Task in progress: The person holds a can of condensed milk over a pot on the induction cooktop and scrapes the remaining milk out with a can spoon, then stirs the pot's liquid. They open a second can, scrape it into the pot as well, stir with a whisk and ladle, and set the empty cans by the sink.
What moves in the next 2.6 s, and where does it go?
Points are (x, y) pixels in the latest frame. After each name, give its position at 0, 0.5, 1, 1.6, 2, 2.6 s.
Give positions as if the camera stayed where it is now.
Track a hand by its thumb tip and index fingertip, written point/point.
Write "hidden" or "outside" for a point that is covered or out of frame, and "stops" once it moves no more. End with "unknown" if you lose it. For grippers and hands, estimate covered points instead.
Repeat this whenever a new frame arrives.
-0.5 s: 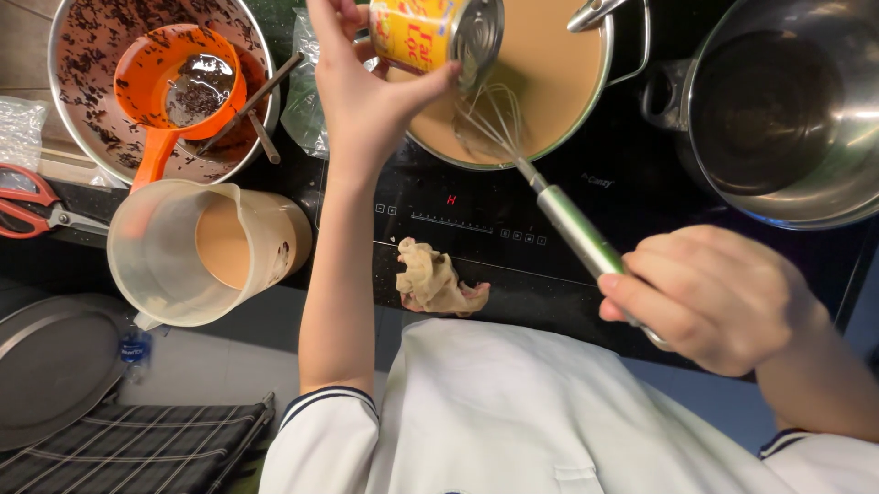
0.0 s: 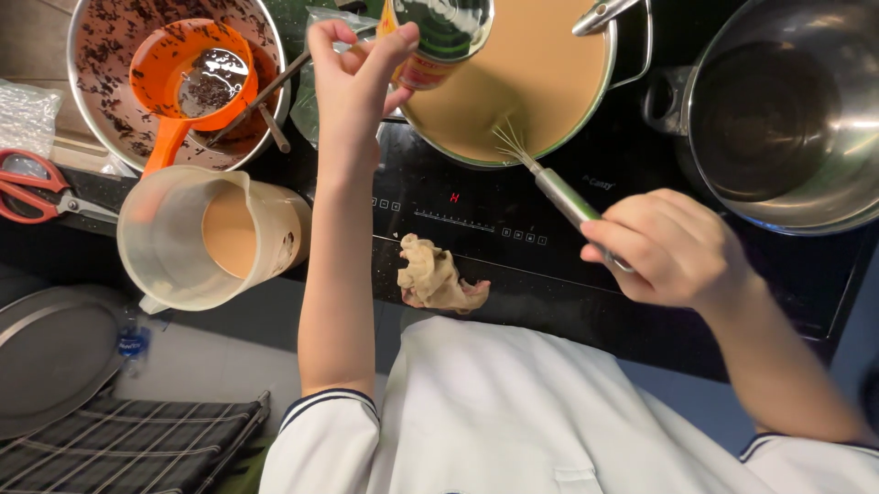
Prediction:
yellow condensed milk can: (437, 36) (449, 111) (362, 321) (94, 364) outside outside
metal whisk: (555, 189) (545, 140) (511, 89) hidden hidden hidden
left hand: (404, 34)/(353, 32) (402, 139)/(369, 129) (325, 344)/(300, 307) (75, 405)/(98, 390) outside/(12, 315) outside
right hand: (582, 245)/(595, 226) (587, 180)/(594, 161) (607, 220)/(619, 167) (139, 331)/(127, 329) (50, 297)/(39, 293) (3, 270)/outside

